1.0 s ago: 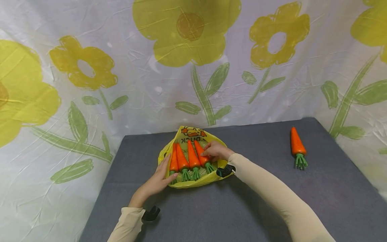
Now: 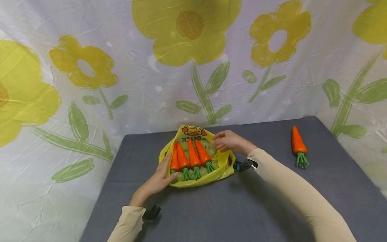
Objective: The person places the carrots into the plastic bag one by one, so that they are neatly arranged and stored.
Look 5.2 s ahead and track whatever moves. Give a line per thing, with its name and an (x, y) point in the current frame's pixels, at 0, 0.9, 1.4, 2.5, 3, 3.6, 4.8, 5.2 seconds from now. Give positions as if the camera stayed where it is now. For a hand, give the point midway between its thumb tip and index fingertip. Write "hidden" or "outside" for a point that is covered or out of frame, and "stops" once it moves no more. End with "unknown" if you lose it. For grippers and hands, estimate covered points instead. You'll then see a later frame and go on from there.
right hand: (208, 141) (241, 130) (261, 126) (292, 130) (298, 132) (297, 139) (294, 143) (294, 143)

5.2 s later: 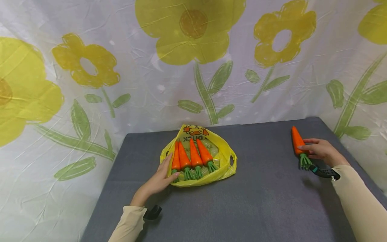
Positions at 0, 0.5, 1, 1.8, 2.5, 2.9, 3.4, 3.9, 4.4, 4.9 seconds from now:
orange toy carrot with green stem: (299, 144) (298, 144) (293, 143) (281, 143) (264, 142) (255, 140) (244, 143) (235, 147) (224, 148) (215, 149)
right hand: (296, 144) (296, 144) (291, 144) (279, 143) (261, 141) (252, 140) (242, 143) (233, 147) (223, 149) (213, 148)

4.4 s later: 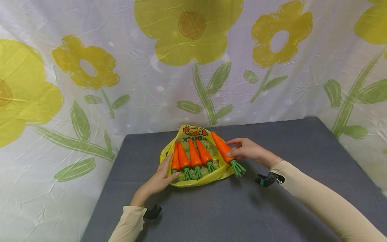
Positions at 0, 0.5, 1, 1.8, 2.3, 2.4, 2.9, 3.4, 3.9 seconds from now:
orange toy carrot with green stem: (223, 148) (213, 148) (210, 147) (207, 144) (210, 146) (210, 147) (213, 150) stops
right hand: (222, 149) (212, 148) (209, 146) (205, 145) (208, 147) (209, 147) (211, 150) stops

